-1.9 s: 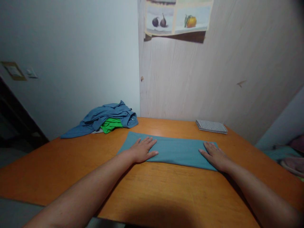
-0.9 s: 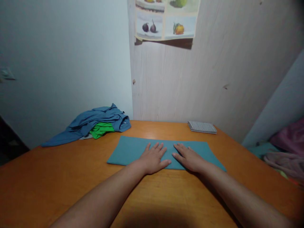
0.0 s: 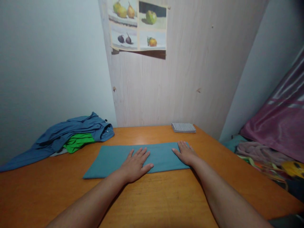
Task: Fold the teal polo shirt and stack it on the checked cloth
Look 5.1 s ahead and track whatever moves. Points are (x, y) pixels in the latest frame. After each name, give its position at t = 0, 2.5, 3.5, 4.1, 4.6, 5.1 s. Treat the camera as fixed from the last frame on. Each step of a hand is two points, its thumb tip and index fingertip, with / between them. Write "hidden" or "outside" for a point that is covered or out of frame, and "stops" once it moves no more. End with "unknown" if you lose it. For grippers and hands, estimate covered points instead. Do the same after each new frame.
teal polo shirt: (147, 158) (148, 160) (158, 158) (160, 157) stops
left hand: (152, 166)/(151, 153) (106, 156)/(101, 157) (140, 154)/(139, 151) (145, 153)/(142, 150) (147, 149)/(146, 145) (147, 148)/(146, 147)

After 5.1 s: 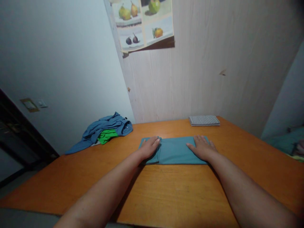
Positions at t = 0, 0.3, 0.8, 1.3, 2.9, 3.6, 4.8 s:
teal polo shirt: (173, 151) (173, 151) (173, 151) (173, 151) hidden (162, 152) (163, 152)
left hand: (160, 142)/(160, 140) (160, 150)/(160, 144) (165, 155)/(162, 145) (168, 159)/(162, 144) (169, 162)/(163, 144) (170, 162)/(163, 144) (161, 152)/(163, 145)
right hand: (188, 143)/(194, 137) (188, 143)/(194, 137) (173, 158)/(176, 144) (171, 155)/(174, 144) unknown

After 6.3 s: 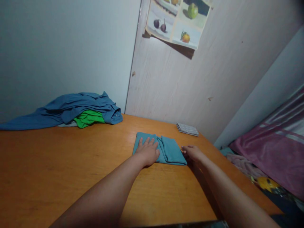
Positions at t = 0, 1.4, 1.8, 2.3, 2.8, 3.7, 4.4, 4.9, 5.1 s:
teal polo shirt: (161, 149) (146, 144) (148, 146) (157, 152) (157, 154) (157, 153) (162, 150) (162, 153) (157, 154)
right hand: (180, 146)/(182, 151) (136, 162)/(137, 158) (162, 152)/(161, 146) (173, 155)/(172, 145) (171, 166)/(167, 153) (160, 144)/(162, 140) (165, 133)/(166, 132) (163, 137)/(163, 136) (160, 149)/(160, 145)

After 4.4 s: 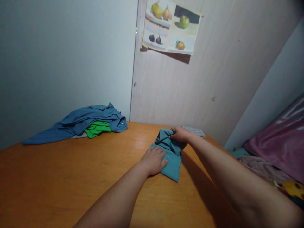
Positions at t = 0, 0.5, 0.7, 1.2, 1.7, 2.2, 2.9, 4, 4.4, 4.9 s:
teal polo shirt: (168, 155) (168, 158) (164, 159) (164, 159) (164, 160) (169, 163) (169, 162) (174, 162) (173, 164) (168, 163)
left hand: (168, 161)/(167, 154) (162, 153)/(162, 145) (157, 150)/(159, 148) (151, 150)/(157, 139) (146, 154)/(149, 155) (166, 146)/(164, 141) (167, 160)/(161, 146) (167, 171)/(161, 147) (168, 169)/(162, 147) (141, 136)/(141, 136)
right hand: (170, 138)/(171, 136) (167, 142)/(168, 140) (166, 154)/(165, 150) (180, 159)/(176, 157) (181, 174)/(173, 170) (181, 178)/(173, 170) (178, 160)/(176, 156) (176, 155)/(173, 145) (173, 164)/(170, 149) (170, 172)/(167, 151)

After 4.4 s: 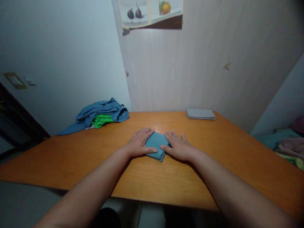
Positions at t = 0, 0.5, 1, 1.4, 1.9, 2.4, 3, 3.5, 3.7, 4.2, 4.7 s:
teal polo shirt: (156, 146) (149, 145) (149, 145) (149, 145) (149, 145) (149, 145) (149, 145) (146, 146) (144, 147) (116, 199) hidden
left hand: (156, 151)/(154, 132) (130, 123)/(134, 124) (155, 141)/(158, 133) (157, 143)/(156, 134) (160, 149)/(156, 134) (159, 147)/(157, 134) (161, 161)/(162, 144) (160, 163)/(161, 144) (159, 163)/(161, 144) (125, 169)/(134, 159) outside/(107, 217)
right hand: (161, 147)/(164, 134) (156, 154)/(157, 135) (155, 156)/(156, 137) (156, 155)/(158, 137) (167, 158)/(176, 144) (170, 154)/(176, 143) (168, 160)/(167, 151) (163, 156)/(163, 154) (160, 153)/(161, 152) (161, 176)/(167, 138) outside/(139, 213)

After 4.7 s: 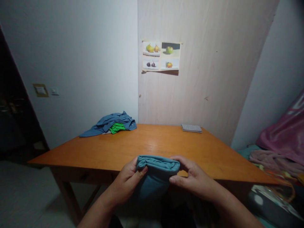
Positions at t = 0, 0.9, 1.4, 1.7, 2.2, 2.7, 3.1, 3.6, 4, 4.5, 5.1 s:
teal polo shirt: (155, 177) (152, 186) (154, 189) (157, 190) (153, 195) (153, 198) (158, 198) (159, 202) (159, 201) (160, 201) (172, 181)
left hand: (147, 168)/(153, 163) (149, 174)/(152, 176) (150, 172)/(155, 168) (153, 173)/(159, 170) (157, 177)/(154, 174) (161, 182)/(157, 177) (163, 184)/(160, 179) (166, 189)/(162, 182) (166, 188)/(161, 183) (168, 190)/(160, 176) (158, 193)/(159, 175)
right hand: (172, 180)/(167, 164) (167, 192)/(173, 187) (171, 183)/(175, 185) (170, 184)/(173, 182) (170, 183)/(167, 173) (163, 182)/(162, 185) (166, 174)/(161, 162) (166, 176)/(163, 175) (165, 176)/(162, 165) (164, 181)/(170, 187) (186, 159)/(186, 164)

